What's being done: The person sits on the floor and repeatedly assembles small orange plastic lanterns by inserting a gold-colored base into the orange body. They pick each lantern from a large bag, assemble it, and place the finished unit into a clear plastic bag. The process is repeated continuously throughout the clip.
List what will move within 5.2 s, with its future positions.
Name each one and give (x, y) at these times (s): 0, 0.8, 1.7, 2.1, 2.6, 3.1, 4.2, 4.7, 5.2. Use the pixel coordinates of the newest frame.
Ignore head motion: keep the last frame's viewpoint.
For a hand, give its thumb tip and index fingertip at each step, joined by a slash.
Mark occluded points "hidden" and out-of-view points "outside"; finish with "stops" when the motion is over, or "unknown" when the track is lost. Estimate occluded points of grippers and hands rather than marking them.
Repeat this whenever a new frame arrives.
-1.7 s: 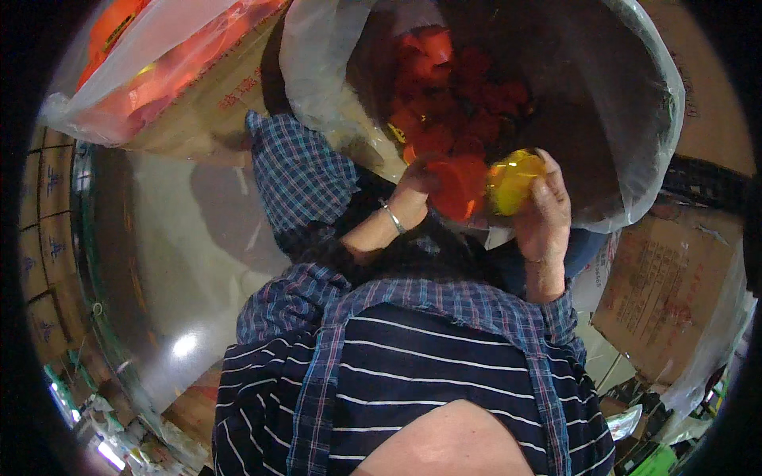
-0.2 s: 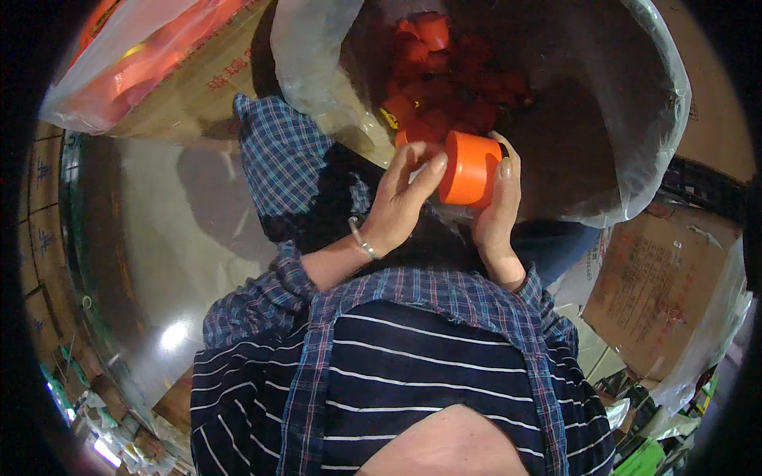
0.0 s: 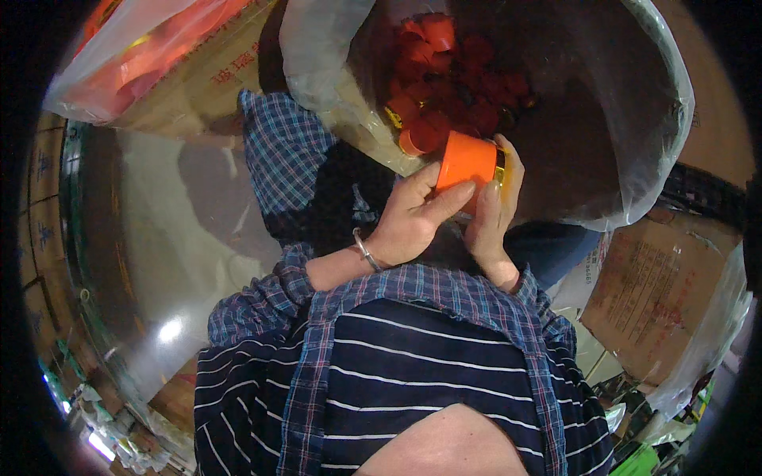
orange plastic lantern body: (467, 169) (471, 179) (453, 183) (466, 177) (479, 176) (449, 158) (420, 183) hidden hidden
gold lantern base: (501, 173) (507, 185) (479, 192) (482, 204) (510, 199) (466, 183) hidden hidden hidden
bunch of orange and gold lanterns: hidden hidden hidden hidden hidden hidden hidden (401, 144) (422, 143)
left hand: (465, 190)/(474, 173) (454, 171)/(475, 173) (462, 145)/(476, 149) (478, 231)/(463, 154) (485, 225)/(482, 155) (461, 158)/(457, 147) (426, 163)/(415, 141) (404, 155)/(403, 156) (416, 114)/(417, 121)
right hand: (484, 182)/(498, 140) (487, 201)/(509, 153) (476, 174)/(481, 144) (507, 160)/(485, 144) (529, 146)/(498, 138) (488, 147)/(468, 138) (472, 140)/(474, 137) (469, 149)/(471, 145) (509, 119)/(499, 116)

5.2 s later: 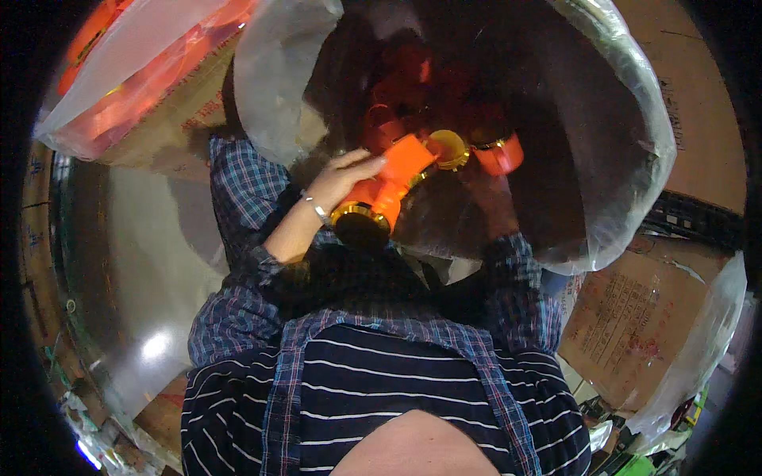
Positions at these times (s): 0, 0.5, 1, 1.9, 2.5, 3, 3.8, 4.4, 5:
bunch of orange and gold lanterns: (383, 190) (236, 199) hidden hidden hidden hidden hidden hidden hidden
bunch of orange and gold lanterns: (479, 151) (436, 196) (421, 204) hidden hidden hidden hidden hidden hidden
bunch of orange and gold lanterns: hidden hidden hidden hidden hidden hidden (381, 127) (364, 250) hidden
bunch of orange and gold lanterns: hidden hidden hidden hidden hidden hidden (431, 169) (435, 176) (424, 188)
left hand: (377, 161)/(380, 167) (184, 214)/(197, 150) unknown
right hand: (479, 156)/(470, 153) (436, 210)/(430, 200) (429, 216)/(423, 209) unknown

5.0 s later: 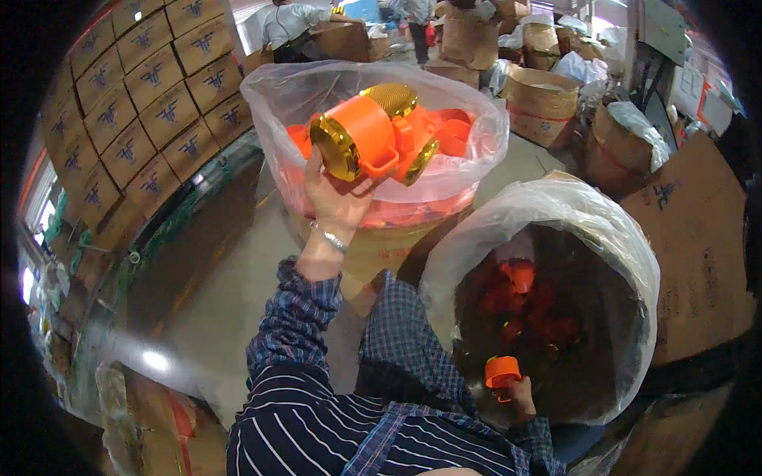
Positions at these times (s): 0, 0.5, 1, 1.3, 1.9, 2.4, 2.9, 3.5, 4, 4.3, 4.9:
bunch of orange and gold lanterns: (371, 134) (336, 63) (377, 115) (377, 115) hidden hidden hidden hidden hidden hidden hidden
bunch of orange and gold lanterns: (502, 375) (494, 386) (504, 374) (489, 179) hidden hidden hidden hidden hidden hidden hidden
orange plastic lantern body: hidden hidden hidden hidden hidden hidden hidden hidden (504, 330) (489, 337) (485, 346)
gold lantern base: hidden hidden hidden hidden hidden hidden hidden hidden (526, 351) (511, 354) (505, 351)
left hand: (312, 147)/(345, 127) (305, 60)/(319, 55) (360, 151)/(358, 140) (409, 315)/(410, 309) (463, 357)/(463, 353) (484, 372)/(480, 370) (486, 354)/(486, 354) (482, 354)/(481, 350) (487, 306)/(503, 312) (489, 321)/(494, 322) (488, 331)/(491, 336)
right hand: (507, 376)/(506, 380) (504, 390)/(503, 389) (504, 376)/(506, 367) (489, 172)/(477, 166) (487, 360)/(485, 357) (507, 335)/(514, 331) (511, 348)/(516, 343) (491, 317)/(496, 313) (538, 339)/(526, 332) (520, 347)/(524, 334) (491, 355)/(515, 330)

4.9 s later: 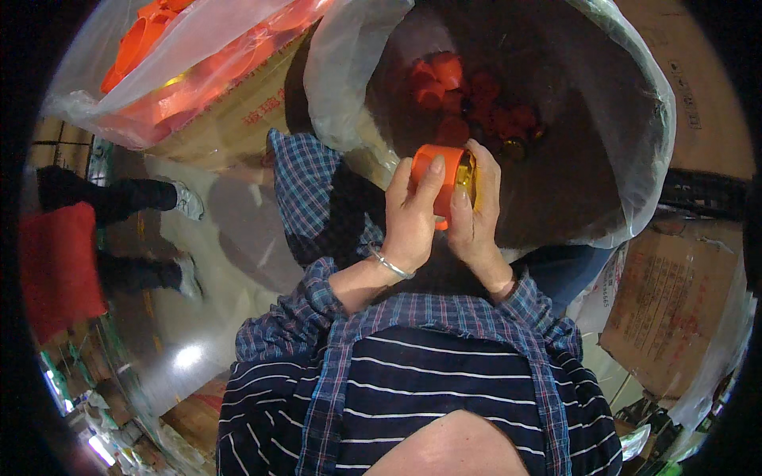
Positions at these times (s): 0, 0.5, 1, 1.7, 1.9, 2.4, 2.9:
orange plastic lantern body: (437, 181) (443, 171) (439, 189) (434, 188) (431, 175) (443, 172) (445, 163)
gold lantern base: (468, 181) (468, 168) (465, 201) (459, 202) (456, 185) (471, 172) (478, 161)
left hand: (433, 161)/(440, 164) (475, 195)/(444, 160) (470, 226)/(446, 173) (446, 177)/(443, 164) (446, 165)/(434, 163) (442, 145)/(450, 150) (448, 158)/(441, 145)
right hand: (450, 191)/(471, 147) (474, 155)/(458, 142) (471, 151)/(445, 159) (478, 141)/(447, 156) (478, 154)/(459, 149) (457, 170)/(470, 145) (466, 155)/(477, 136)

